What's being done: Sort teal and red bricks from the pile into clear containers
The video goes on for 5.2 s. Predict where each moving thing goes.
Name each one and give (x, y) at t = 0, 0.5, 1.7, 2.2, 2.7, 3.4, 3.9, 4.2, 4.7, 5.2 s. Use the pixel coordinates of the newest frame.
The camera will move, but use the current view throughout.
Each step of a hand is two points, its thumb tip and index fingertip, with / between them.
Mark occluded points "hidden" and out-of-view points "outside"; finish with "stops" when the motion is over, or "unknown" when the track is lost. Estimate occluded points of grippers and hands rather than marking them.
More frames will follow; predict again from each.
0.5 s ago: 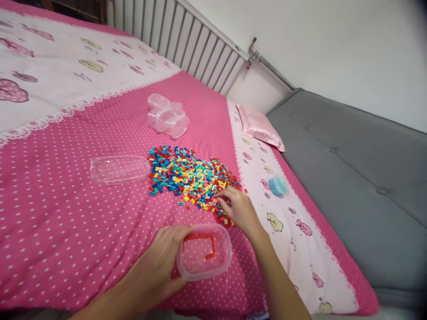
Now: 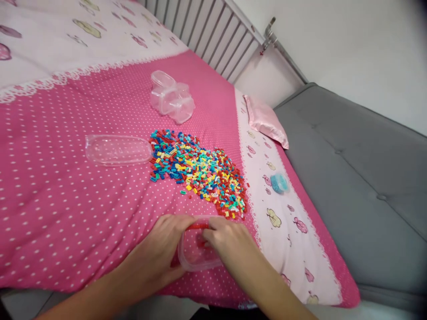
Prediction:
small red brick: (202, 241) (199, 246) (203, 250) stops
right hand: (205, 238)/(205, 241) (203, 240)/(205, 247) (208, 241)/(208, 243) (206, 243)/(211, 245) (208, 243)/(212, 245) (203, 244)/(206, 246) (213, 240)/(218, 244) (217, 233)/(217, 241) (205, 240)/(193, 239) (217, 199)/(215, 198)

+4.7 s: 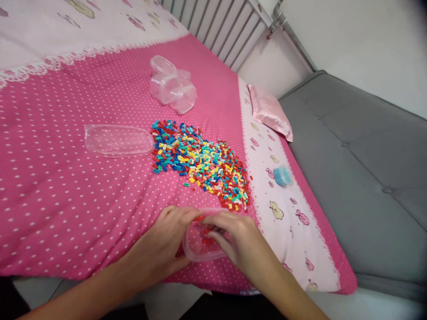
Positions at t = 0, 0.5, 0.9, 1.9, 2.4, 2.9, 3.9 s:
clear plastic container with red bricks: (207, 236) (209, 235) (209, 235) (189, 227) stops
small red brick: hidden hidden hidden (244, 212) (239, 219) (245, 220) (247, 228)
left hand: (192, 242)/(205, 221) (186, 243)/(204, 218) (188, 242)/(204, 219) (187, 250)/(191, 207) (240, 213)/(243, 213) (250, 213)/(239, 222) (209, 222)/(200, 238)
right hand: (210, 232)/(198, 231) (221, 192)/(218, 191) (216, 195)/(212, 193) (240, 217)/(240, 211) (234, 224)/(233, 217) (243, 224)/(234, 218) (253, 228)/(245, 228)

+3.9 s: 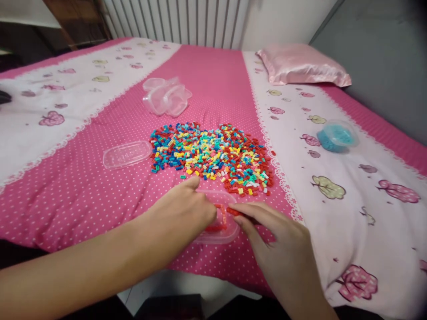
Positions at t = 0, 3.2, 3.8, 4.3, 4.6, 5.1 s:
small red brick: (232, 212) (203, 179) (205, 179) (212, 180) hidden hidden
left hand: (206, 211)/(194, 227) (181, 180)/(189, 183) (184, 174)/(190, 181) (195, 178)/(188, 196) (191, 185)/(186, 198) unknown
right hand: (240, 211)/(229, 212) (204, 177)/(199, 177) (203, 179)/(199, 176) (217, 181)/(213, 182) (214, 181)/(208, 185) (211, 183)/(207, 191)

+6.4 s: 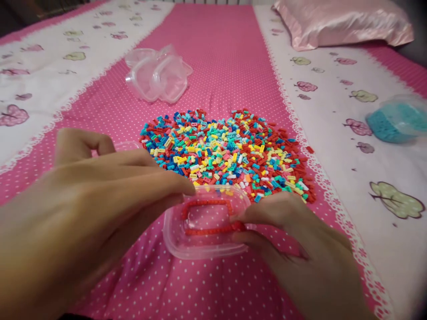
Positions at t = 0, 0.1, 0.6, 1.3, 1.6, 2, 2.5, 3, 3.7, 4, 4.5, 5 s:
small red brick: (238, 227) (235, 230) (233, 276) hidden hidden hidden hidden hidden hidden hidden hidden hidden
left hand: (171, 192)/(184, 199) (182, 208)/(195, 208) (261, 281)/(227, 263) (211, 222)/(189, 232) (195, 218)/(177, 230) (190, 214)/(182, 227) (193, 219)/(189, 224) (196, 219)/(199, 227) (193, 215)/(182, 225) (173, 239)/(169, 229) (180, 259)/(179, 226) (183, 253)/(185, 222)
right hand: (235, 222)/(237, 223) (228, 229)/(238, 230) (226, 259)/(251, 277) (306, 264)/(276, 227) (306, 250)/(277, 224) (302, 252)/(279, 230) (304, 264)/(277, 242) (306, 265)/(276, 245) (306, 263)/(270, 244) (301, 268)/(267, 242) (226, 270)/(217, 217) (225, 263)/(216, 218)

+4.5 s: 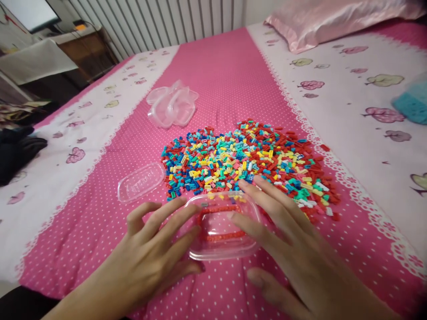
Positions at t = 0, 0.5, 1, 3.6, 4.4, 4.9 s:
clear plastic container with red bricks: (220, 225) (220, 226) (220, 225) (216, 262) (206, 266) (208, 268)
left hand: (203, 260)/(200, 231) (205, 255)/(204, 228) (198, 244)/(204, 227) (190, 269)/(189, 231) (193, 276)/(189, 236) (196, 279)/(193, 235)
right hand: (242, 267)/(230, 220) (242, 262)/(231, 222) (241, 264)/(231, 226) (210, 205)/(209, 201) (211, 255)/(205, 264) (209, 249)/(195, 252)

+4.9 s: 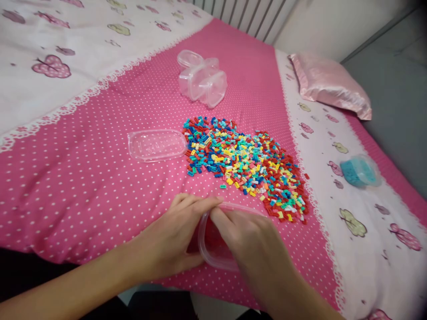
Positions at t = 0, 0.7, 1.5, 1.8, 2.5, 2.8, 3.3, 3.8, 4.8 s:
small red brick: hidden hidden hidden hidden hidden hidden (240, 184) (253, 201) hidden
left hand: (207, 245)/(222, 206) (206, 243)/(223, 209) (206, 244)/(224, 212) (207, 242)/(224, 210) (197, 238)/(217, 208) (196, 239)/(218, 210) (196, 242)/(223, 212) (198, 241)/(222, 212) (207, 246)/(226, 218)
right hand: (228, 223)/(213, 223) (230, 221)/(225, 234) (227, 224)/(221, 230) (225, 221)/(221, 231) (242, 187)/(239, 179) (236, 185)/(235, 177) (242, 185)/(239, 186) (257, 200)/(250, 201) (235, 225)/(224, 231)

